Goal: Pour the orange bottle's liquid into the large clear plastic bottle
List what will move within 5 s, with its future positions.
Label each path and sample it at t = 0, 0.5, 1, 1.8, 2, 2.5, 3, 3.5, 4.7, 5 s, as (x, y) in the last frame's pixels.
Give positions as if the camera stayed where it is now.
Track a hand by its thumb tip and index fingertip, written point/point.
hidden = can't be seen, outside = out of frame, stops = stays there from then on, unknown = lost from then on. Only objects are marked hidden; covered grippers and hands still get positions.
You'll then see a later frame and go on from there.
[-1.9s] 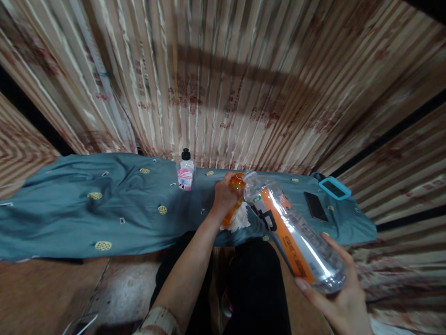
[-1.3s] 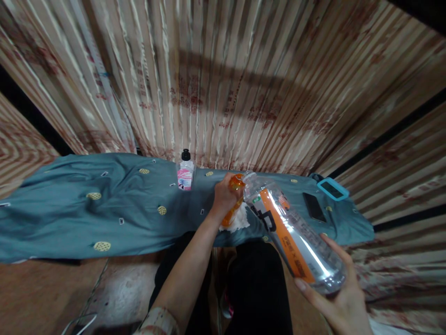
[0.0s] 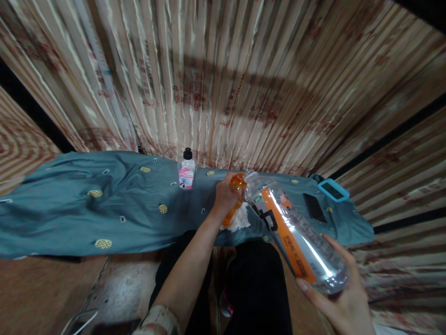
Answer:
right hand: (297, 272)/(324, 239) (299, 271)/(325, 240) (297, 269)/(323, 239) (295, 282)/(328, 238) (298, 278)/(332, 239) (299, 281)/(320, 247) (296, 276)/(327, 241) (296, 278)/(325, 250) (289, 280)/(324, 254) (288, 278)/(327, 249)

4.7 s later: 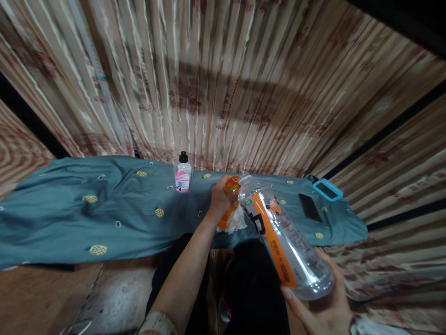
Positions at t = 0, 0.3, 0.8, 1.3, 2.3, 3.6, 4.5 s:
right hand: (283, 279)/(317, 252) (283, 278)/(320, 248) (280, 274)/(325, 246) stops

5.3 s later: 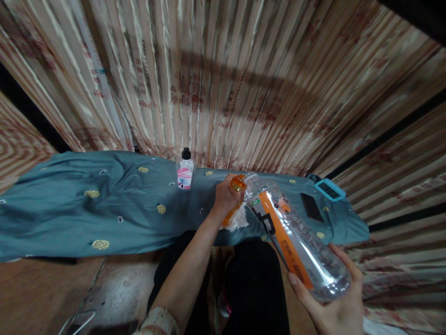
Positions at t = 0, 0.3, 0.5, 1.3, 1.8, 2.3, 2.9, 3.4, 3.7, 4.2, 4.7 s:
right hand: (289, 271)/(333, 247) (289, 272)/(334, 247) (289, 272)/(332, 248) (289, 272)/(333, 247) (288, 271)/(335, 247) (288, 269)/(328, 246) (288, 271)/(326, 248) (289, 268)/(322, 245) (294, 265)/(323, 245) (290, 269)/(322, 248) (292, 268)/(327, 248)

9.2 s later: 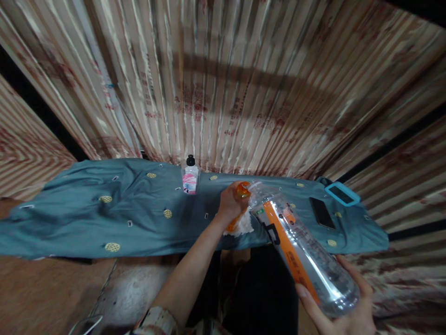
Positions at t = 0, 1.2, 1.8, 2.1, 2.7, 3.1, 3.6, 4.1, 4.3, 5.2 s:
right hand: (298, 279)/(343, 259) (298, 279)/(345, 259) (298, 279)/(343, 259) (297, 278)/(343, 259) (297, 280)/(343, 259) (297, 281)/(343, 258) (296, 282)/(342, 257) (299, 282)/(346, 259) (300, 283)/(348, 260) (299, 289)/(349, 263)

